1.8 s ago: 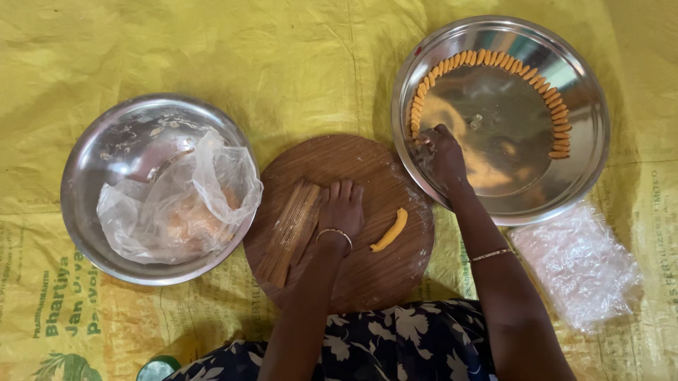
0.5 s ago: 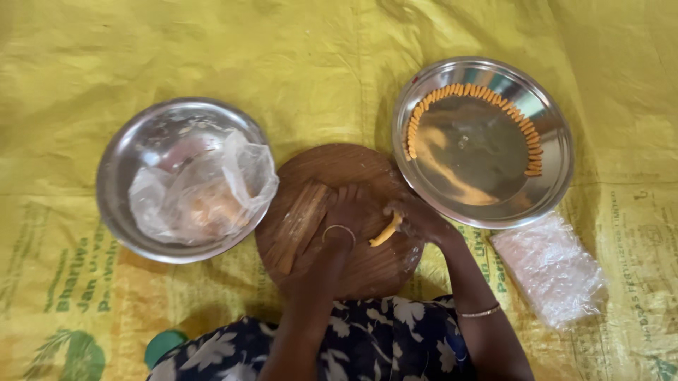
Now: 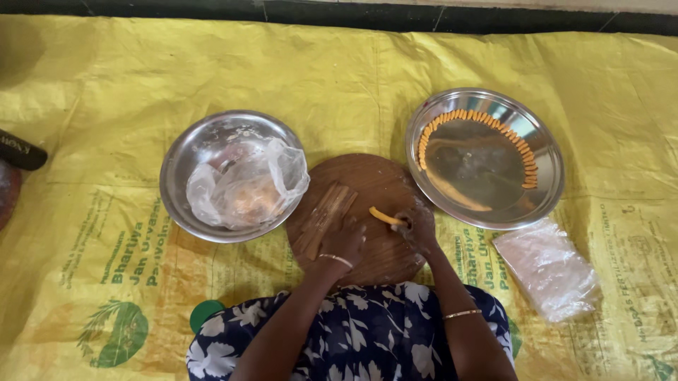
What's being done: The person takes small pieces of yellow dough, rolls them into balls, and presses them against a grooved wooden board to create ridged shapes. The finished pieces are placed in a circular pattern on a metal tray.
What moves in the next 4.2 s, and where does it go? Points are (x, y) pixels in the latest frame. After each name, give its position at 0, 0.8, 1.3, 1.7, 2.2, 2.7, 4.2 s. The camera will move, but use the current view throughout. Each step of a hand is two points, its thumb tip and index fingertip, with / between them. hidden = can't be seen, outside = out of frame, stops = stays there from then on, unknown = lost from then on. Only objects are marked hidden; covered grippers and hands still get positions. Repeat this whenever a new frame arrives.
yellow dough strip: (386, 218) (352, 211) (355, 211) (351, 218) (349, 237) (343, 219) (392, 202)
left hand: (362, 243)/(360, 229) (358, 213)/(349, 201) (356, 210)/(355, 206) (363, 216)/(359, 216) (353, 209)/(358, 208) (336, 202)/(337, 191) (342, 252)/(330, 210)
right hand: (393, 227)/(395, 217) (359, 215)/(359, 208) (366, 216)/(363, 208) (364, 220)/(363, 211) (376, 210)/(371, 206) (355, 222)/(347, 219) (384, 201)/(382, 192)

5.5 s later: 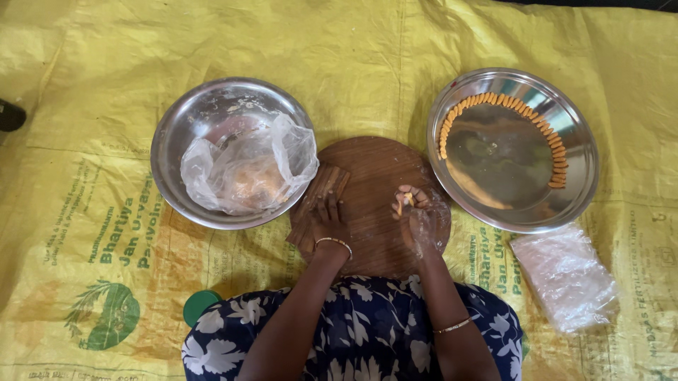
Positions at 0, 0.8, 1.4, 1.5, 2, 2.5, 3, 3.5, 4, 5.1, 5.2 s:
yellow dough strip: (409, 198) (393, 191) (404, 201) (398, 195) (411, 199) hidden hidden hidden hidden hidden hidden
left hand: (348, 246)/(339, 199) (347, 247)/(338, 202) (346, 247)/(338, 203) (345, 235)/(339, 199) (344, 236)/(338, 199) (351, 225)/(339, 199) (353, 227)/(341, 200) (359, 229)/(347, 208) (354, 229)/(343, 206) stops
right hand: (399, 199)/(401, 189) (395, 198)/(397, 182) (406, 197)/(405, 186) (399, 198)/(402, 183) (416, 194)/(409, 192) (375, 224)/(382, 203) (371, 163)/(382, 140) (360, 203)/(378, 178) (359, 198)/(367, 174) (358, 183)/(364, 159) (355, 173)/(361, 149)

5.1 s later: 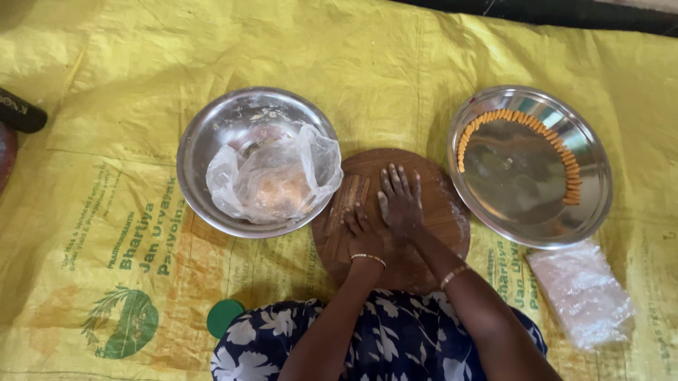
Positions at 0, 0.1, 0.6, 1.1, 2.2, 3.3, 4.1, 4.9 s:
yellow dough strip: hidden hidden (386, 246) hidden (379, 195) (377, 191) (413, 224) (429, 210)
left hand: (372, 233)/(361, 211) (369, 238)/(360, 216) (371, 253)/(361, 241) (364, 239)/(357, 220) (374, 240)/(364, 225) (369, 237)/(361, 216) (379, 236)/(365, 221) (373, 236)/(362, 229)
right hand: (380, 193)/(387, 169) (378, 182)/(383, 159) (384, 269)/(393, 238) (375, 201)/(381, 175) (375, 160)/(388, 135) (382, 159)/(400, 137) (411, 237)/(412, 214) (383, 181)/(389, 157)

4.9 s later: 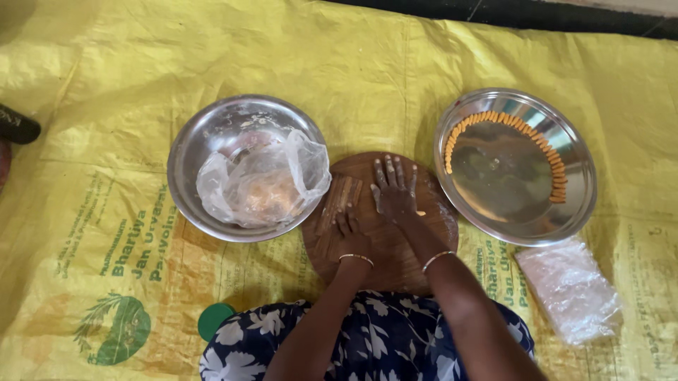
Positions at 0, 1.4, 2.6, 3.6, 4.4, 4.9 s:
yellow dough strip: (420, 213) (415, 258) (396, 250) (422, 215) (424, 218) (405, 217)
left hand: (366, 240)/(355, 233) (363, 240)/(356, 222) (361, 232)/(357, 213) (401, 214)/(391, 211) (403, 219)/(401, 214) (386, 202)/(377, 195)
right hand: (374, 186)/(380, 162) (367, 251)/(376, 224) (399, 248)/(409, 222) (403, 222)/(400, 211) (408, 218)/(407, 216) (401, 219)/(406, 212)

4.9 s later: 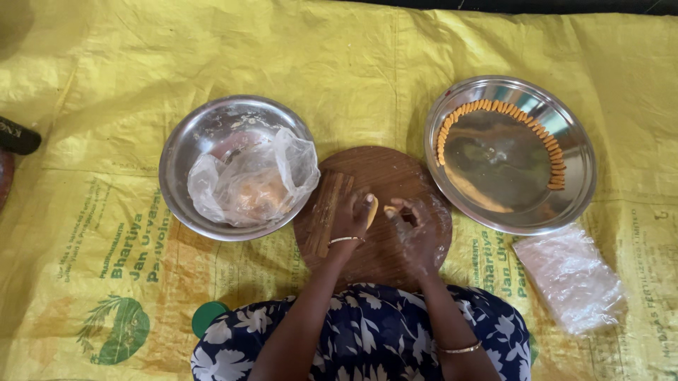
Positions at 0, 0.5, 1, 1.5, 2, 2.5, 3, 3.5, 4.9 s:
small yellow dough piece: (390, 208) hidden hidden hidden hidden hidden hidden hidden (388, 192)
left hand: (372, 198)/(366, 191) (429, 233)/(412, 201) (418, 232)/(415, 200) (420, 246)/(418, 202) (408, 230)/(407, 189) (403, 217)/(392, 181) (399, 215)/(391, 180) (398, 209)/(389, 174) (388, 206)/(378, 204)
right hand: (390, 214)/(394, 207) (427, 207)/(405, 186) (446, 196)/(406, 172) (438, 202)/(399, 178) (436, 203)/(394, 184) (421, 210)/(376, 195) (405, 216)/(355, 199) (391, 212)/(350, 204) (387, 213)/(389, 202)

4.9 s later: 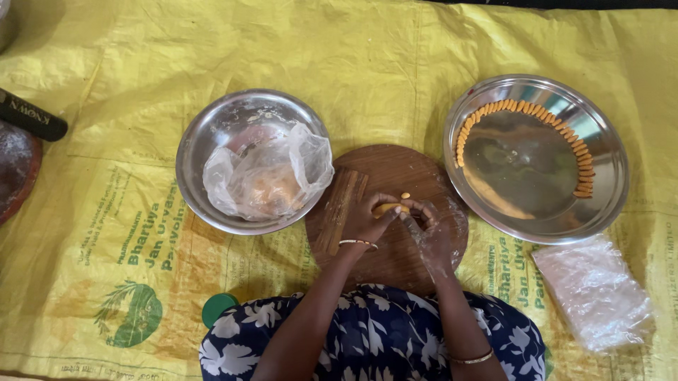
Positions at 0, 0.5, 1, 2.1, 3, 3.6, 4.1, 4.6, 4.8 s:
yellow dough strip: (389, 207) (389, 208) hidden hidden hidden hidden hidden (372, 214) hidden
left hand: (403, 208)/(394, 206) (399, 211)/(398, 208) (375, 206)/(379, 201) (406, 208)/(386, 176) (415, 217)/(409, 196) (416, 210)/(402, 171) (433, 225)/(431, 184) (445, 253)/(453, 209) (413, 215)/(409, 177)
right hand: (402, 215)/(404, 204) (400, 217)/(403, 211) (422, 202)/(418, 196) (435, 210)/(400, 199) (409, 221)/(385, 196) (420, 212)/(379, 206) (422, 216)/(374, 200) (443, 211)/(396, 189) (403, 217)/(365, 204)

